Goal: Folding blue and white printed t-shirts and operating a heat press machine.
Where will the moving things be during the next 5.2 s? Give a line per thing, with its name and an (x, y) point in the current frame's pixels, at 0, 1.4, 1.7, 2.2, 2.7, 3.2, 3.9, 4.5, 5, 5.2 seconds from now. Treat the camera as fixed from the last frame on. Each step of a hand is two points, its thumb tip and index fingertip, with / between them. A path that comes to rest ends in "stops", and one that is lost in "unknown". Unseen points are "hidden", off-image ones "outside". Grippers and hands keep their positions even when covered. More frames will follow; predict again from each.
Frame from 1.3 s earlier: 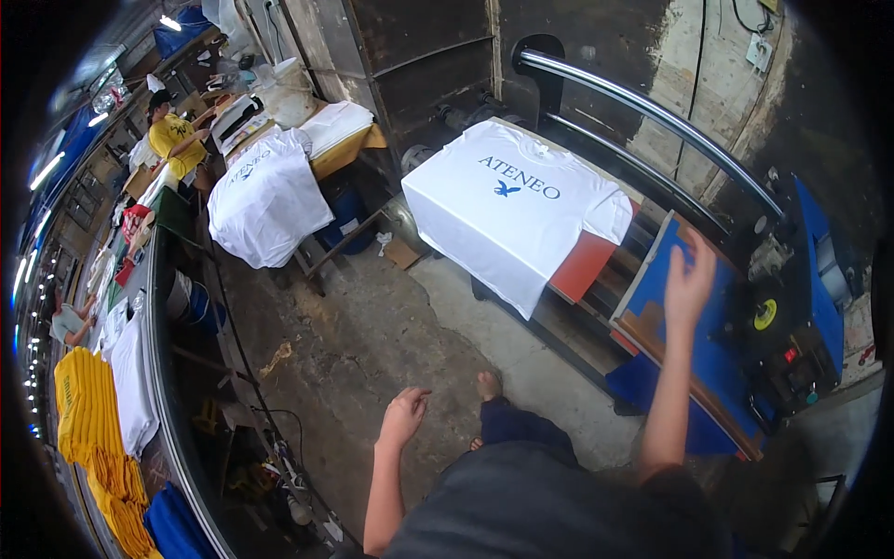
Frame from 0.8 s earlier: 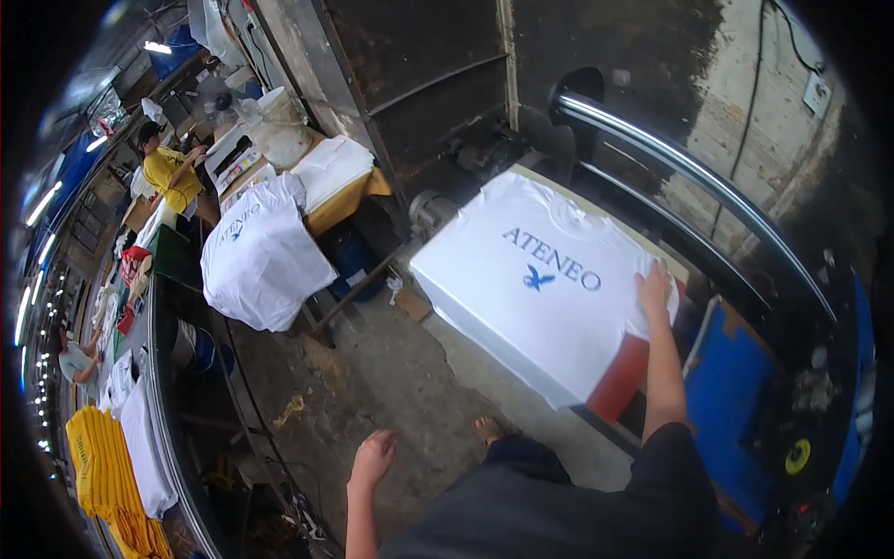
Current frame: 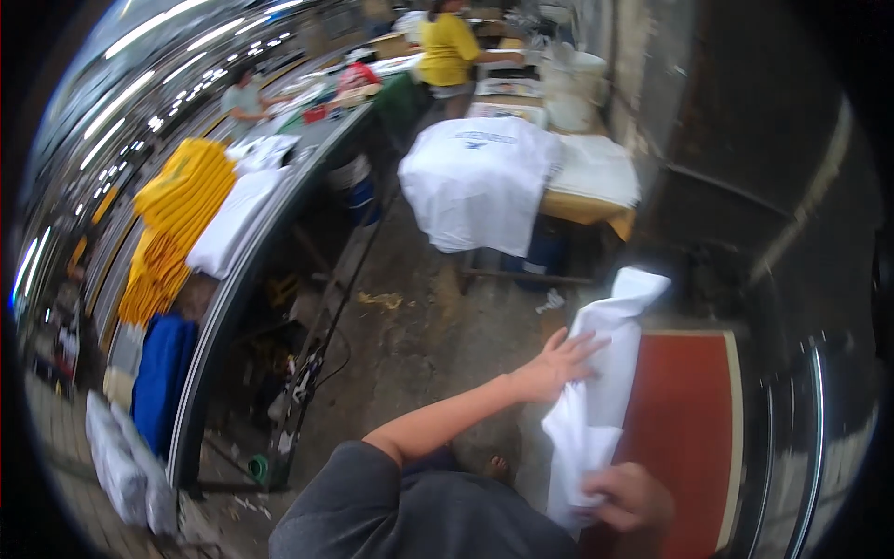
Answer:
white ATENEO t-shirt: (598, 391) (260, 260) (261, 219) (244, 185) (247, 215) (263, 202) (263, 202) hidden hidden hidden
white ATENEO t-shirt: (478, 175) (478, 175) (478, 175) (478, 175) (478, 175) (478, 175) (478, 175) (504, 193) (507, 201) (503, 202)
left hand: (570, 386)/(590, 367) (177, 316)/(176, 313) (183, 280)/(183, 278) (177, 252)/(181, 257) (198, 261)/(192, 259) (218, 235)/(212, 235) (399, 129)/(403, 127) (496, 122)/(498, 126) (524, 127)/(526, 124) (524, 133)/(527, 129)
right hand: (585, 508)/(590, 487) (341, 145)/(340, 146) (328, 124)/(328, 126) (292, 107)/(294, 108) (266, 172)/(264, 164) (267, 184)/(265, 174) (447, 261)/(449, 259) (446, 299)/(451, 303) (473, 243)/(479, 244) (487, 206)/(492, 207)

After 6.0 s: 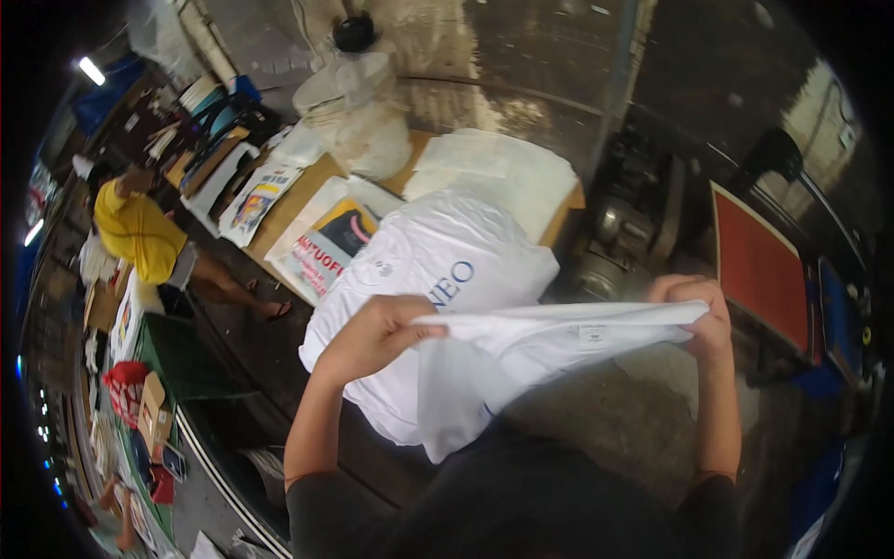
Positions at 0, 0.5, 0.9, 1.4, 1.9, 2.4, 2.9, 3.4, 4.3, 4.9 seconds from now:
white ATENEO t-shirt: (510, 349) (609, 368) (735, 307) (696, 413) (754, 328) (768, 355) (736, 290) stops
left hand: (433, 329)/(436, 325) (566, 273)/(578, 263) (587, 318)/(592, 300) (683, 279)/(686, 274) (720, 206)/(721, 202) (739, 211)/(733, 198) (725, 183)/(719, 176) (702, 279)/(698, 274) (690, 278)/(686, 269) (692, 284)/(689, 271)
right hand: (676, 327)/(660, 322) (763, 382)/(765, 370) (760, 462)/(766, 449) (799, 477)/(802, 469) (853, 409)/(851, 410) unknown

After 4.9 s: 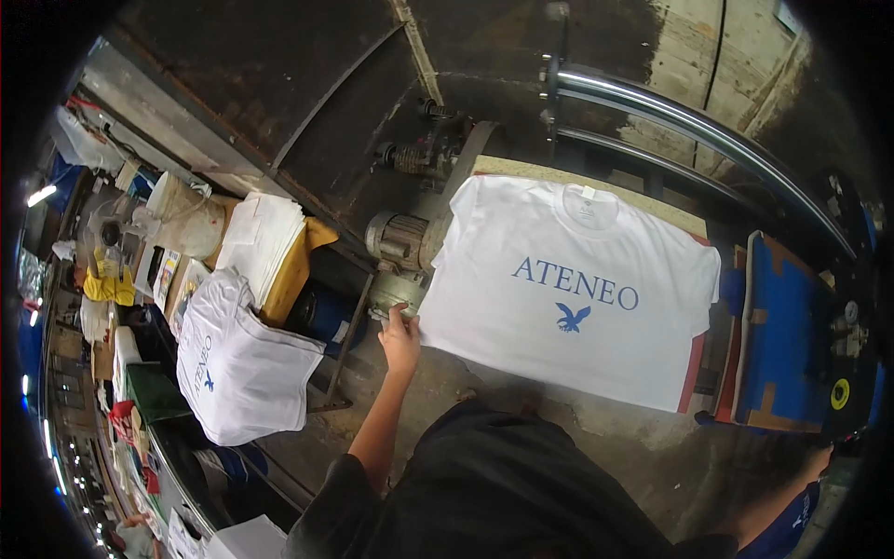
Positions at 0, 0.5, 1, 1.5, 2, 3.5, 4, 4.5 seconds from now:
white ATENEO t-shirt: (570, 296) (545, 336) stops
blue ATENEO t-shirt: (779, 384) (779, 384) (779, 384) (779, 384) (779, 384) (779, 384) (779, 384) (762, 371)
blue sliding heat press head: (813, 342) (794, 333) (738, 291) (660, 264) (612, 247) stops
left hand: (415, 321)/(405, 306) (417, 319)/(409, 306) (370, 358)/(364, 347) (353, 389)/(347, 378) (346, 401)/(338, 391) (609, 467)/(615, 461) (738, 353)/(746, 339) (764, 308)/(764, 292)
right hand: (824, 440)/(831, 440) (806, 441)/(818, 437) (770, 435)/(769, 426) (696, 432)/(693, 414) (657, 417)/(717, 415) (595, 513)/(610, 494) outside/(688, 552) (704, 529)/(708, 523)

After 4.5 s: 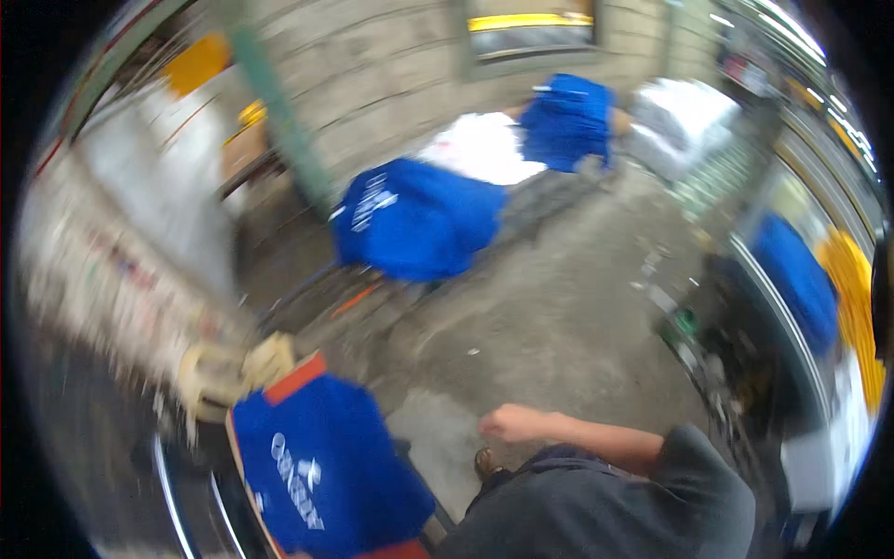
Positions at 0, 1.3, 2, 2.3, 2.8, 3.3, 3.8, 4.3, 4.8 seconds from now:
blue ATENEO t-shirt: (324, 468) (776, 298) (768, 237) (806, 244) (791, 280) (783, 283) (783, 283) hidden hidden
left hand: (292, 529)/(282, 532) (750, 259)/(748, 260) (761, 196)/(764, 196) (764, 190)/(764, 183) (777, 229)/(776, 213) (771, 248)/(772, 235) (719, 288)/(721, 274) (569, 317)/(559, 310) (527, 360)/(521, 360)
right hand: (497, 431)/(486, 428) (794, 352)/(799, 350) (768, 355)/(767, 352) (843, 342)/(842, 350) (825, 300)/(832, 295) (818, 304)/(820, 300) (787, 257)/(794, 253) (627, 171)/(621, 167) (439, 177)/(435, 176)

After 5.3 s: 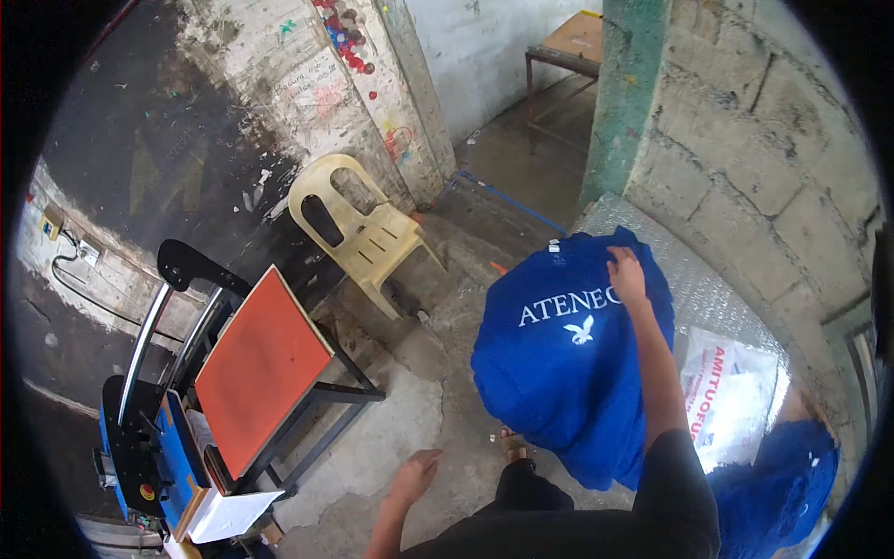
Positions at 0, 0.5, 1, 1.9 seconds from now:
left hand: (440, 467)/(443, 456) (435, 481)/(437, 472) (441, 458)/(445, 447) (528, 350)/(522, 295)
right hand: (612, 264)/(612, 250) (604, 261)/(601, 252) (608, 263)/(607, 249) (585, 299)/(589, 291)

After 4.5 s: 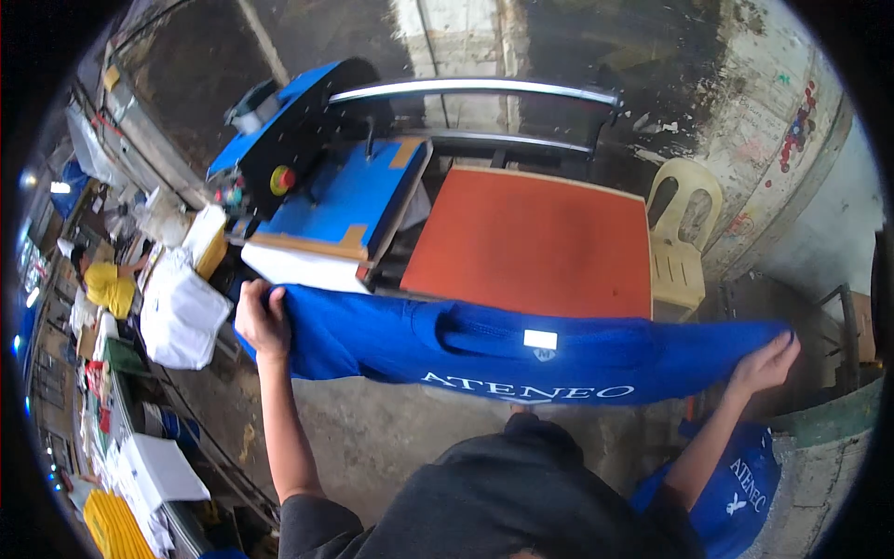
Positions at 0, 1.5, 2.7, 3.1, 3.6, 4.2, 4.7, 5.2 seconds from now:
blue ATENEO t-shirt: (517, 356) (379, 267) stops
blue sliding heat press head: (307, 175) (307, 175) (307, 175) (307, 175) (288, 178) (332, 187) (400, 180) (434, 168)
left hand: (280, 282)/(264, 284) (531, 257)/(530, 236) (465, 270)/(454, 247) (390, 390)/(382, 375) (335, 474)/(335, 478) (389, 433)/(390, 436) (415, 399)/(413, 401) (432, 414)/(432, 410)
right hand: (785, 331)/(784, 326) (545, 266)/(543, 246) (531, 194)/(531, 181) (256, 249)/(240, 237) (261, 235)/(253, 217) (307, 248)/(309, 232) (432, 249)/(442, 257) (530, 257)/(550, 232)

